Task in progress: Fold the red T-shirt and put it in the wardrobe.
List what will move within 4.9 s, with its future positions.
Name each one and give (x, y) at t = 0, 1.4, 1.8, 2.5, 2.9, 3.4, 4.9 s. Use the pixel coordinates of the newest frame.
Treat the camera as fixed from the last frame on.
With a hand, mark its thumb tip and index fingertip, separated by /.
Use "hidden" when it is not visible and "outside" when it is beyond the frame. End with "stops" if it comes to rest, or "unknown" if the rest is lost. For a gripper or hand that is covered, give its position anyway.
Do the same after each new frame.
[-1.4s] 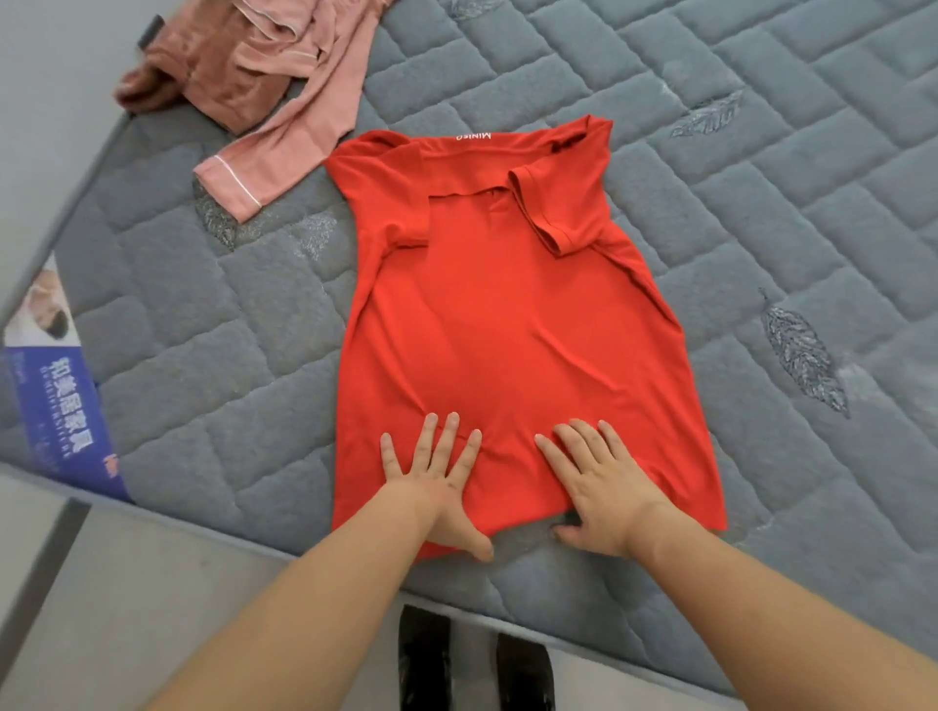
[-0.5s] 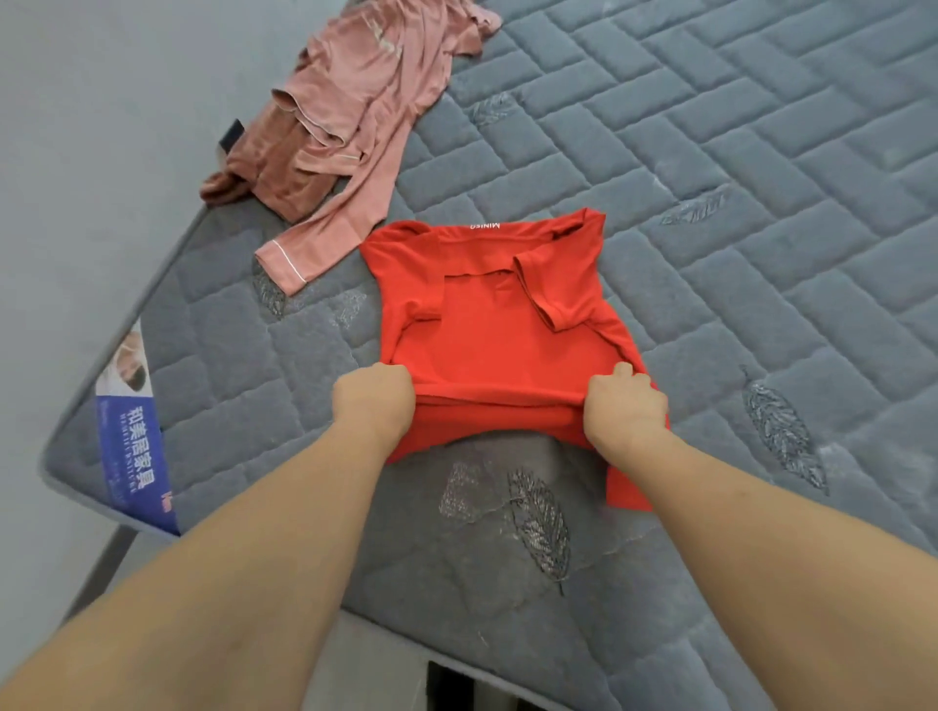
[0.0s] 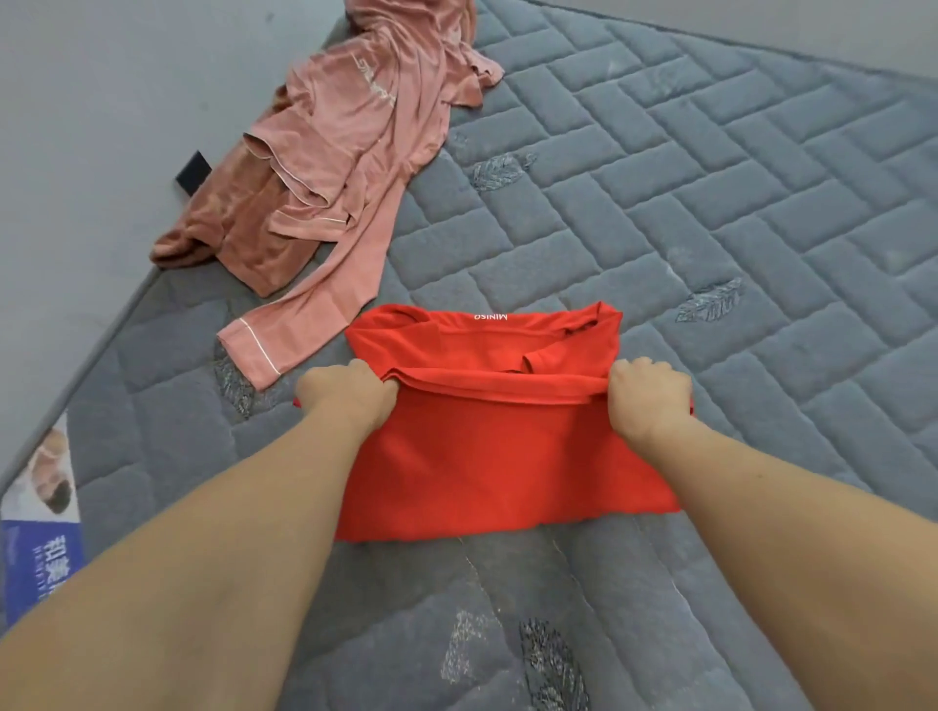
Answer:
red T-shirt: (498, 425) (495, 407) (491, 401) (421, 408) (269, 229) (537, 494) (477, 478)
left hand: (388, 374)/(351, 375) (428, 339)/(398, 297) (370, 437)/(369, 434) (303, 454)/(305, 446) (175, 392)/(212, 324) (662, 618)/(664, 633) (361, 504)/(356, 497)
right hand: (633, 386)/(628, 375) (501, 329)/(506, 302) (366, 340)/(394, 304) (278, 306)/(300, 321) outside/(230, 50) (669, 395)/(666, 438) (443, 363)/(464, 363)

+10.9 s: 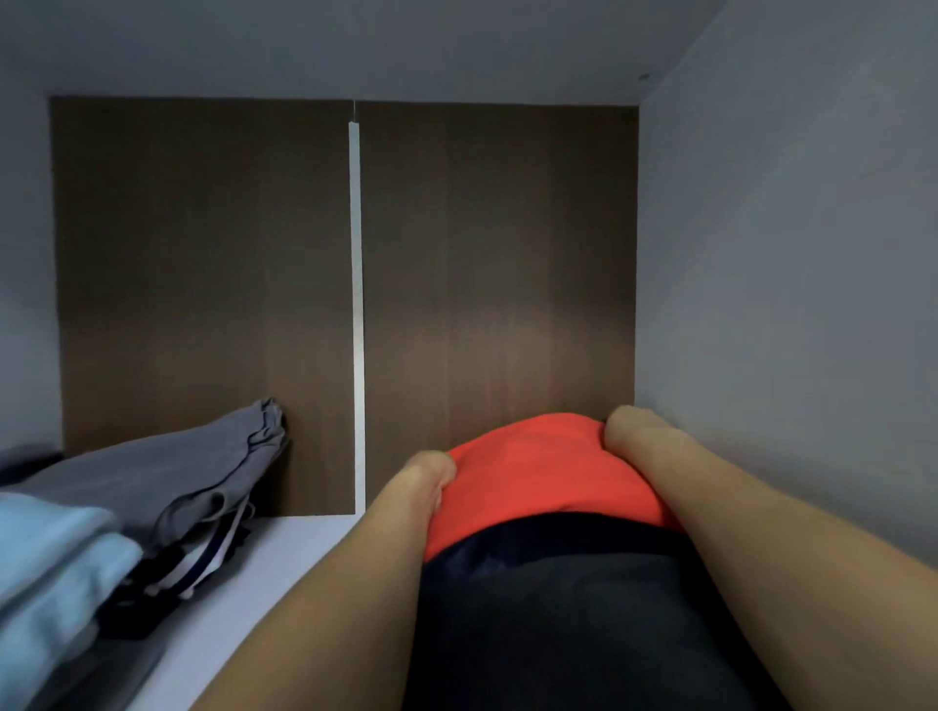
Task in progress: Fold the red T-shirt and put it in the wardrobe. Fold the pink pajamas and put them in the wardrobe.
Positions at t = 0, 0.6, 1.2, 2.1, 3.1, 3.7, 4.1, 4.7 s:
red T-shirt: (542, 469) (545, 473) (531, 506) (531, 506) hidden hidden hidden hidden
left hand: (449, 480)/(460, 485) (442, 479)/(449, 482) (462, 374)/(434, 350) unknown
right hand: (616, 435)/(622, 430) (615, 436)/(622, 432) (601, 348)/(621, 329) unknown

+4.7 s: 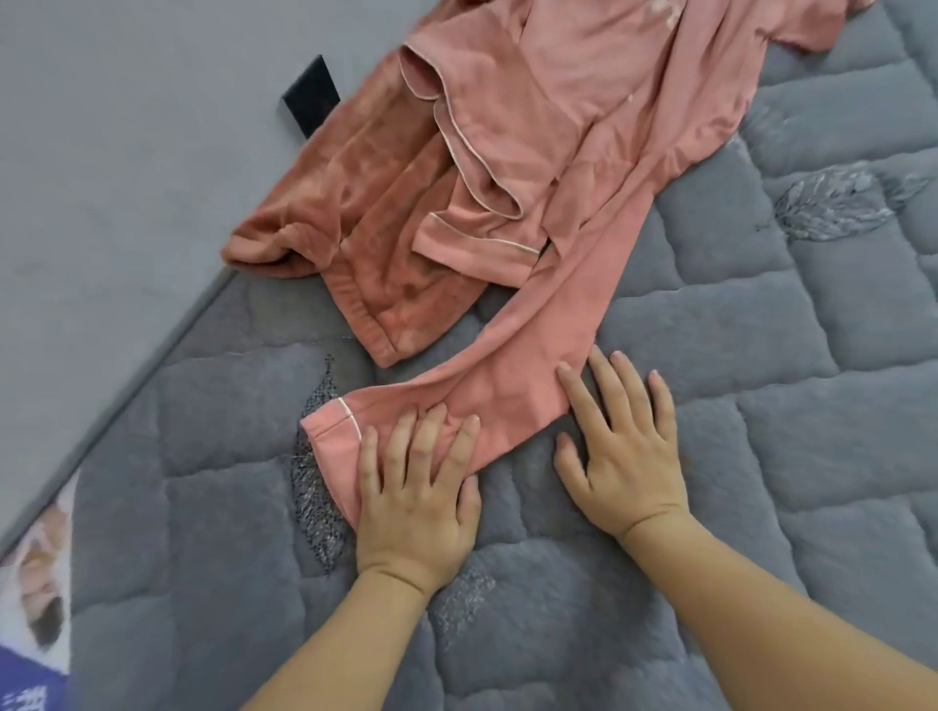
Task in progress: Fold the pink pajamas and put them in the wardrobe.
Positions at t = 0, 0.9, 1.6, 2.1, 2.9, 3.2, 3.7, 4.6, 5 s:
pink pajama shirt with white piping: (601, 117) (620, 160) outside (893, 641) outside hidden outside outside outside
left hand: (467, 473)/(466, 418) (466, 534)/(479, 532) outside outside outside outside outside outside outside
right hand: (566, 433)/(569, 363) (571, 444)/(578, 447) outside outside outside unknown

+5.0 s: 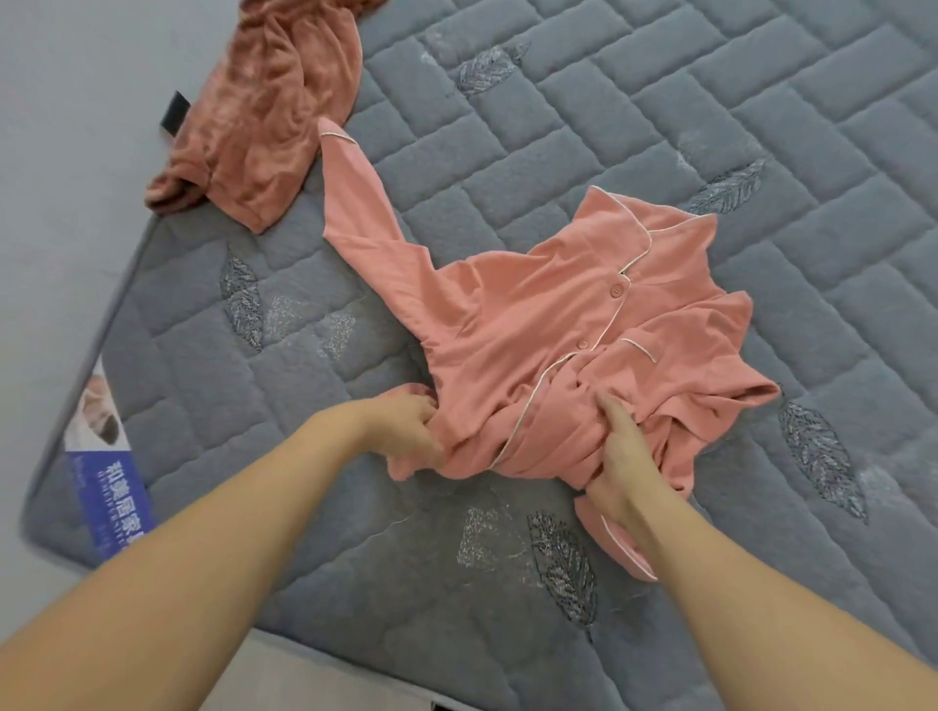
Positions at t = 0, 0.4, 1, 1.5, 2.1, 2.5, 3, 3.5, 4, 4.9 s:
pink pajama shirt with white piping: (564, 352) (515, 400) (515, 407) (520, 392) (592, 396) (617, 375) (611, 390) (688, 395) (664, 420) (548, 409)
left hand: (449, 452)/(439, 449) (418, 474)/(418, 497) (380, 463)/(379, 426) (613, 476)/(596, 442) (750, 393)/(739, 389) (748, 344)/(737, 340) (800, 423)/(811, 379) (828, 473)/(848, 458) (836, 498)/(820, 470) (400, 464)/(375, 449)
right hand: (584, 387)/(564, 395) (478, 473)/(472, 501) (561, 511)/(567, 522) (704, 442)/(765, 446) outside outside outside outside outside (548, 491)/(552, 504)

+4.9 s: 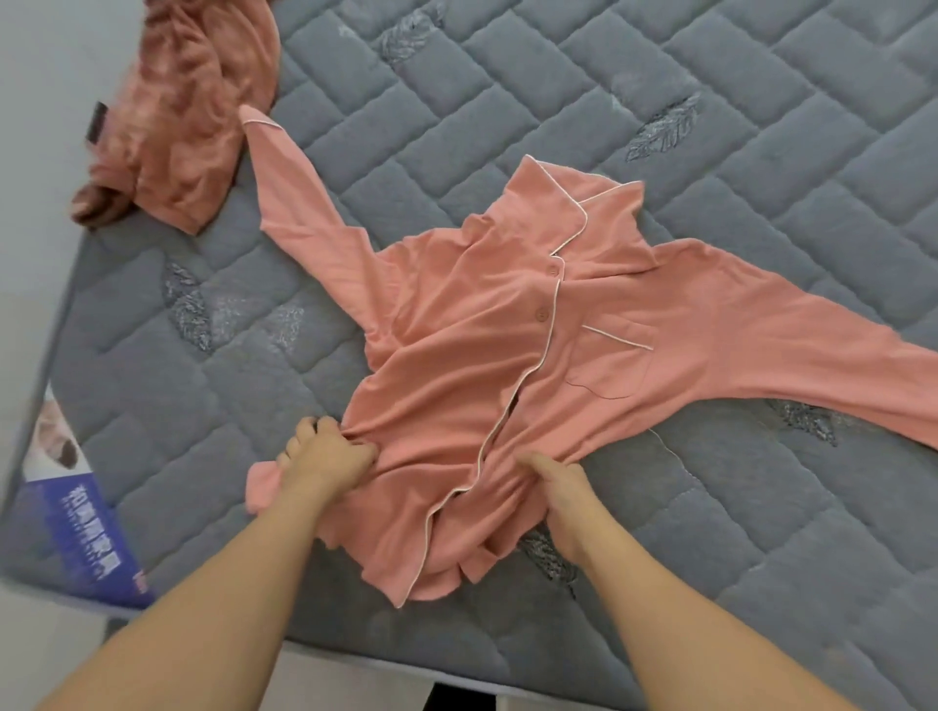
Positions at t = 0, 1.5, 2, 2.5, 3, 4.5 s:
pink pajama shirt with white piping: (506, 374) (506, 558) (530, 509) (523, 426) (550, 344) (412, 316)
left hand: (363, 448)/(338, 437) (221, 622)/(229, 602) (390, 539)/(380, 495) (449, 273)/(448, 277) (499, 161)/(515, 153) (255, 335)/(267, 321)
right hand: (509, 454)/(521, 468) outside (666, 584)/(670, 547) (602, 291)/(615, 267) (640, 175)/(630, 170) (209, 234)/(240, 223)

